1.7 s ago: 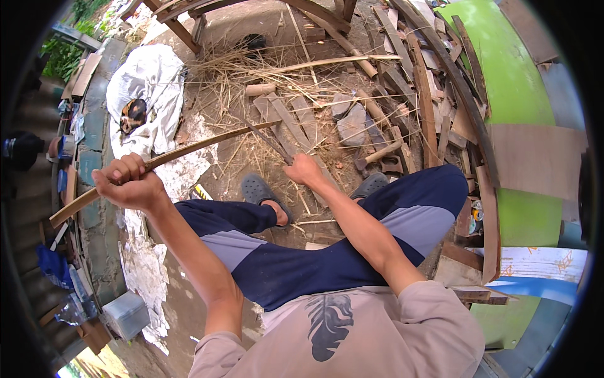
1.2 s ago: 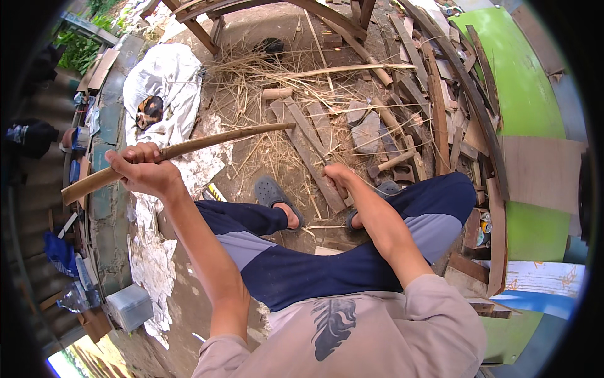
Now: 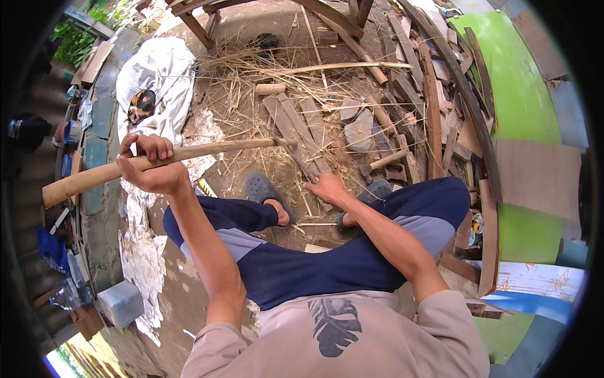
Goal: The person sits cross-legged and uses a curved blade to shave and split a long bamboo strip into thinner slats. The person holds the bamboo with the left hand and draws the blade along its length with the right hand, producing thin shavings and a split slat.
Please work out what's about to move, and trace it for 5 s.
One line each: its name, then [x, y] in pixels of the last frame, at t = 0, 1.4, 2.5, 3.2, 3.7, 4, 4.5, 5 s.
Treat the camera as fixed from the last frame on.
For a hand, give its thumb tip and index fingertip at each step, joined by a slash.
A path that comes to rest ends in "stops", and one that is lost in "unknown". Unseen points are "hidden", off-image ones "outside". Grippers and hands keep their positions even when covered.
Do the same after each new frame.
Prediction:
long bamboo strip: [183, 153] [183, 138] [182, 140] [194, 139] [187, 145] [188, 150] [191, 146] [186, 151]
long dark machete blade: [298, 160] [290, 153] [308, 157] [299, 158] [310, 155] [258, 148] [282, 152] [268, 146]
left hand: [113, 164]/[135, 135] [115, 141]/[133, 129] [111, 149]/[137, 136] [113, 151]/[135, 146] [118, 157]/[140, 156] [122, 169]/[144, 171] [130, 165]/[148, 169] [124, 166]/[144, 171]
right hand: [306, 185]/[317, 185] [308, 176]/[314, 179] [315, 178]/[322, 183] [311, 178]/[316, 179] [318, 178]/[324, 184] [293, 175]/[299, 177] [306, 175]/[311, 174] [298, 177]/[302, 175]

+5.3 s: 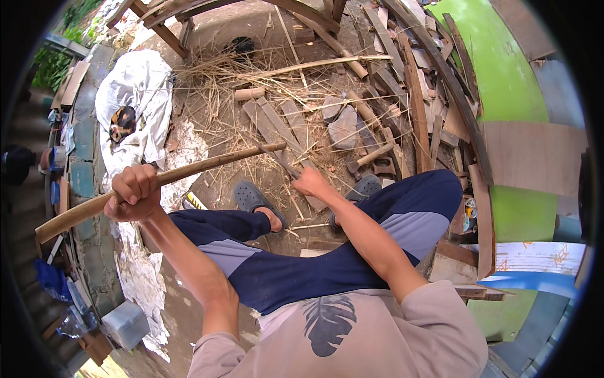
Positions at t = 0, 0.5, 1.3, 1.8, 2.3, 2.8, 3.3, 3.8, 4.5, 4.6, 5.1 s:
long bamboo strip: [169, 177] [173, 172] [177, 168] [172, 174] [173, 169] [173, 165] [164, 174] [158, 176] [175, 185] [173, 191] [158, 207]
long dark machete blade: [278, 161] [237, 156] [268, 155] [226, 167] [241, 160] [295, 168] [299, 165] [260, 166] [195, 183] [208, 175] [219, 164]
left hand: [112, 203]/[130, 203] [117, 200]/[138, 201] [118, 198]/[135, 201] [112, 199]/[131, 201] [113, 194]/[132, 197] [113, 183]/[132, 189] [101, 183]/[121, 181] [95, 220]/[118, 182] [103, 241]/[138, 212] [104, 253]/[135, 223] [135, 243]/[164, 205]
right hand: [299, 184]/[302, 184] [278, 185]/[285, 184] [286, 183]/[290, 181] [277, 190]/[280, 189] [283, 187]/[287, 184] [305, 189]/[309, 188] [301, 183]/[307, 185] [272, 193]/[281, 191] [249, 218]/[254, 215] [251, 215]/[256, 212] [252, 204]/[259, 203]

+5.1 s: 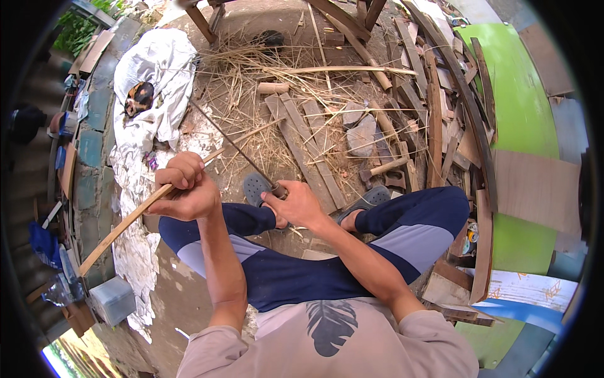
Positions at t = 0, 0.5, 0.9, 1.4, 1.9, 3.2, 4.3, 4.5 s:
long bamboo strip: [175, 184] [176, 185] [179, 180] [181, 171] [181, 173] [190, 168] [179, 156] [177, 165]
long dark machete blade: [240, 151] [224, 153] [263, 154] [215, 155] [210, 159] [313, 170] [305, 161] [340, 158]
left hand: [144, 219]/[182, 184] [146, 219]/[183, 185] [147, 214]/[184, 180] [138, 210]/[173, 179] [138, 210]/[174, 180] [106, 208]/[145, 184] [94, 197]/[134, 173] [103, 211]/[131, 161]
right hand: [268, 197]/[274, 196] [267, 198]/[273, 197] [285, 190]/[290, 189] [262, 195]/[266, 192] [266, 198]/[271, 194] [322, 193]/[327, 199] [316, 182]/[322, 190] [344, 172]/[348, 181]

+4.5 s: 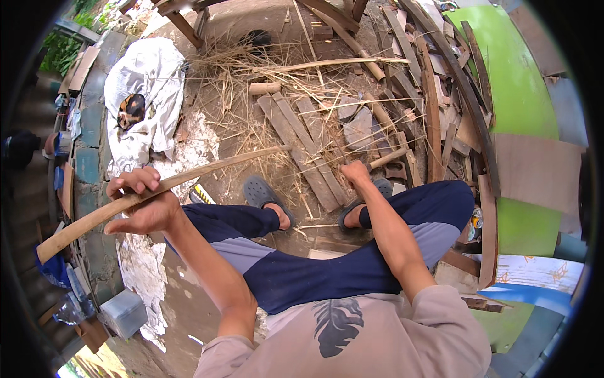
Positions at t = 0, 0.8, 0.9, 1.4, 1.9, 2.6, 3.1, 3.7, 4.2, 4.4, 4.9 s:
long bamboo strip: [172, 181] [186, 174] [186, 172] [184, 166] [184, 168] [185, 166] [187, 167] [184, 176] [188, 174] stops
long dark machete blade: [338, 154] [271, 165] [260, 164] [282, 163] [302, 168] [286, 164] [302, 159] [290, 167] [304, 163] [290, 165] [279, 161]
left hand: [104, 236]/[125, 183] [127, 173]/[147, 188] [125, 171]/[145, 185] [124, 162]/[142, 178] [128, 169]/[143, 181] [132, 168]/[144, 180] [137, 156]/[148, 173] [127, 177]/[148, 192] [133, 174]/[148, 190] stops
right hand: [342, 168]/[348, 177] [295, 197]/[301, 194] [291, 196]/[297, 193] [302, 192]/[306, 192] [307, 189]/[311, 191] [304, 182]/[310, 183] [312, 181]/[318, 181] [306, 191]/[311, 191] [312, 183]/[316, 182] [305, 187]/[310, 185] [303, 189]/[308, 189]

